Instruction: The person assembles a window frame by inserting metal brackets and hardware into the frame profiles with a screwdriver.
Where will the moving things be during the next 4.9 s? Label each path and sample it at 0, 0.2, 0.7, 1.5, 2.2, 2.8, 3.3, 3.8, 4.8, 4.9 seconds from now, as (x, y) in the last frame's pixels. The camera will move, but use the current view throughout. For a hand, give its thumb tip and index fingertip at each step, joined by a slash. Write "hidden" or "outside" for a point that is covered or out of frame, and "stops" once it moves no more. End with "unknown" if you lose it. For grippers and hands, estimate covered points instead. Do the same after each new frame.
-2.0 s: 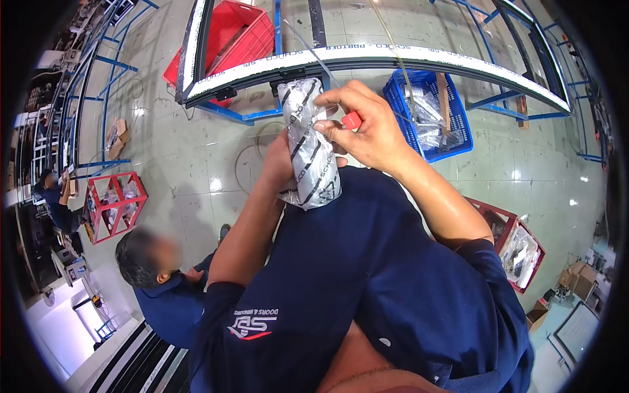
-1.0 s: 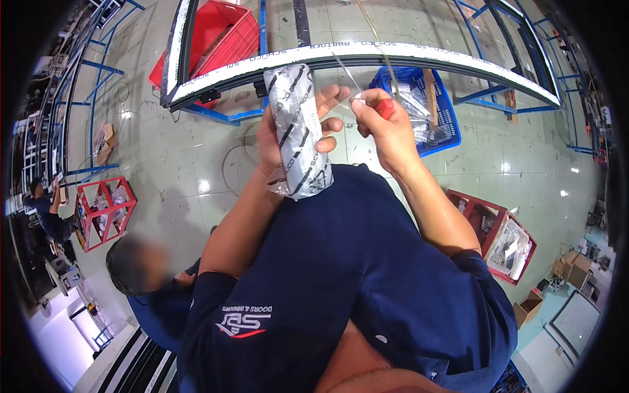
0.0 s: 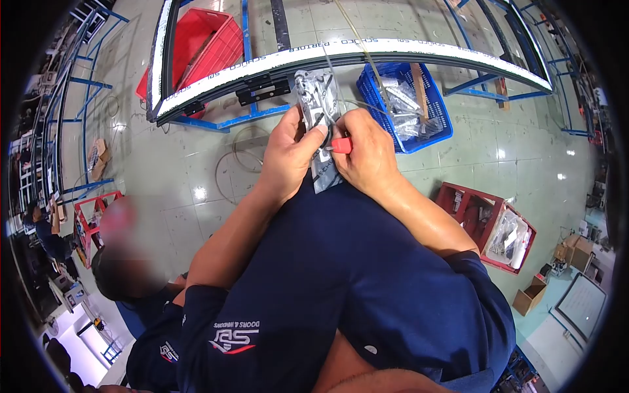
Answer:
red T-handle screwdriver: (341, 143) (351, 145) (370, 147) (341, 141) (348, 140) (342, 115) (301, 107) (331, 128) (343, 124) (341, 122)
printed plastic hardware bag: (320, 126) (321, 126) (314, 124) (325, 121) (334, 132) (286, 150) (270, 161) (278, 133) (306, 132) (307, 132)
left hand: (321, 124)/(326, 103) (323, 123)/(326, 100) (319, 121)/(314, 103) (330, 145)/(314, 102) (336, 144)/(326, 105) (290, 148)/(279, 131) (271, 157)/(260, 140) (294, 143)/(272, 120) (317, 149)/(312, 107) (318, 149)/(312, 105)
right hand: (339, 131)/(346, 126) (336, 134)/(343, 131) (343, 136)/(350, 109) (338, 135)/(339, 120) (343, 123)/(337, 112) (330, 117)/(323, 100) (298, 109)/(294, 95) (305, 130)/(302, 108) (321, 119)/(325, 106) (318, 119)/(321, 102)

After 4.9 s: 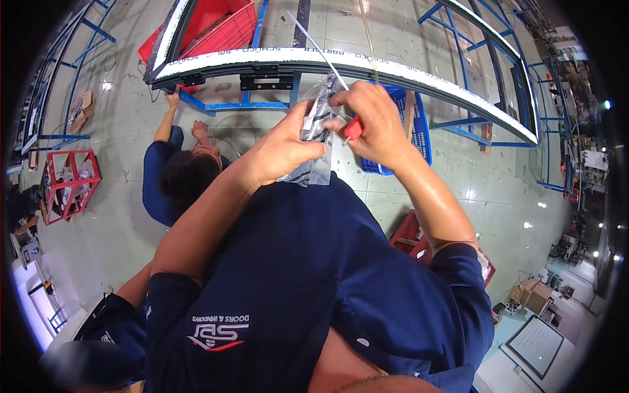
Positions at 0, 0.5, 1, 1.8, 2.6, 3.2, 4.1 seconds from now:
red T-handle screwdriver: (353, 128) (351, 142) (357, 143) (342, 153) (360, 158) (359, 161) (345, 155)
printed plastic hardware bag: (316, 130) (325, 139) (322, 147) (319, 152) (326, 123) (319, 125) (319, 137)
left hand: (323, 147)/(325, 106) (328, 156)/(329, 116) (327, 164)/(329, 126) (319, 170)/(316, 131) (328, 162)/(311, 97) (319, 162)/(307, 92) (318, 171)/(307, 114)
right hand: (332, 120)/(340, 104) (343, 129)/(347, 118) (340, 134)/(346, 122) (337, 139)/(339, 128) (351, 142)/(355, 129) (346, 140)/(345, 127) (341, 141)/(344, 133)

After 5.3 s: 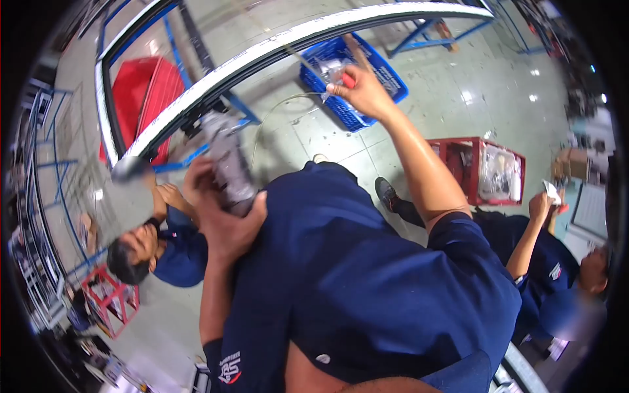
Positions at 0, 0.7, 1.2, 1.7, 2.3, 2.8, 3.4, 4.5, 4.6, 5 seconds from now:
red T-handle screwdriver: (348, 81) (412, 97) (405, 75) (405, 116) (386, 199) (376, 209) (362, 140) (366, 139) (368, 138) hidden
printed plastic hardware bag: (229, 162) (316, 122) (246, 161) (296, 100) (358, 93) (363, 93) hidden hidden hidden hidden
printed plastic hardware bag: hidden hidden hidden hidden hidden hidden hidden (350, 89) (350, 88) (394, 104)
left hand: (259, 195)/(208, 160) (323, 162)/(293, 117) (249, 162)/(233, 144) (288, 84)/(296, 83) (354, 88)/(350, 90) (354, 93)/(352, 96) (379, 99)/(381, 106) (341, 85)/(339, 86) (342, 86)/(341, 86) (393, 109)/(397, 104)
right hand: (326, 87)/(337, 81) (401, 95)/(408, 103) (394, 76)/(399, 78) (394, 112)/(400, 109) (388, 176)/(390, 174) (382, 188)/(383, 184) (369, 134)/(376, 117) (365, 137)/(360, 135) (366, 138)/(361, 135) (349, 139)/(343, 133)

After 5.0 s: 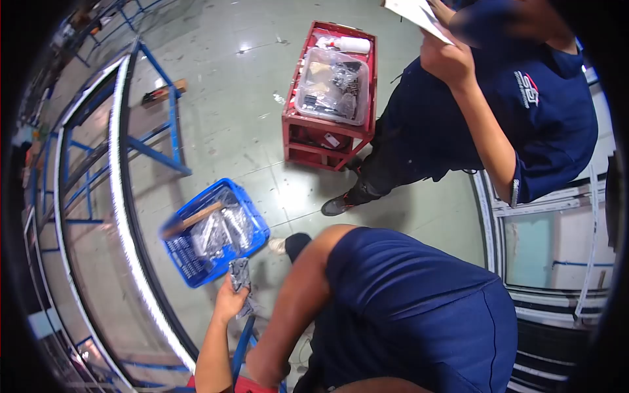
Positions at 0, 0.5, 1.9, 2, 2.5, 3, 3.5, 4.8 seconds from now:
printed plastic hardware bag: (240, 281) hidden (224, 328) (238, 353) outside outside outside outside

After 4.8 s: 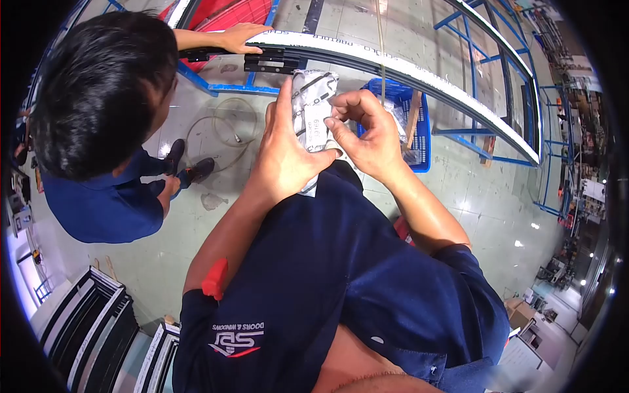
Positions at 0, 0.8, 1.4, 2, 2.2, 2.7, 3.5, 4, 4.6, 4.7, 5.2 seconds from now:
printed plastic hardware bag: (314, 126) (321, 148) (327, 162) (328, 169) (324, 167) (324, 171) (373, 180) (442, 190) (466, 191) (466, 191) (471, 184)
left hand: (331, 150)/(284, 79) (337, 177)/(304, 103) (342, 193)/(310, 108) (340, 197)/(315, 111) (338, 194)/(311, 110) (335, 197)/(313, 115) (370, 209)/(385, 126) (439, 213)/(459, 149) (465, 216)/(472, 161) (464, 215)/(473, 162) (470, 206)/(469, 148)
right hand: (329, 121)/(335, 106) (334, 152)/(340, 144) (339, 157)/(341, 144) (335, 161)/(336, 147) (338, 159)/(339, 147) (332, 166)/(335, 151) (387, 178)/(396, 171) (449, 178)/(455, 169) (470, 189)/(475, 184) (469, 188)/(473, 182) (481, 177)/(486, 169)

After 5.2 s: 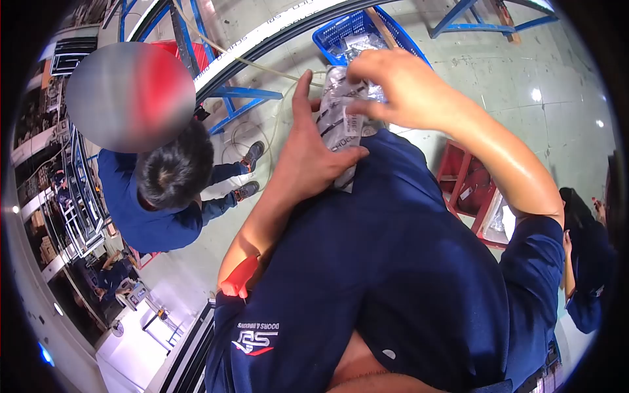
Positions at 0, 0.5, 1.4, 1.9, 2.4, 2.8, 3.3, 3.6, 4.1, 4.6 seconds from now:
printed plastic hardware bag: (341, 122) (331, 118) (331, 109) (331, 110) (328, 105) (333, 111) (333, 101) (338, 113) (313, 93) (311, 70)
thin clear plastic strip: hidden hidden hidden hidden hidden hidden hidden (304, 60) (281, 44) outside
left hand: (366, 154)/(305, 77) (345, 124)/(336, 99) (339, 122)/(324, 104) (341, 118)/(325, 103) (341, 120)/(326, 100) (340, 122)/(325, 99) (316, 131)/(324, 89) (339, 145)/(339, 100) (316, 117)/(302, 84) (289, 97)/(291, 71)
right hand: (361, 96)/(364, 76) (340, 90)/(340, 82) (336, 89)/(334, 77) (334, 84)/(324, 77) (340, 64)/(328, 49) (337, 85)/(342, 77) (328, 25)/(336, 35) (275, 30)/(285, 35) (238, 13)/(244, 13) outside/(311, 1)

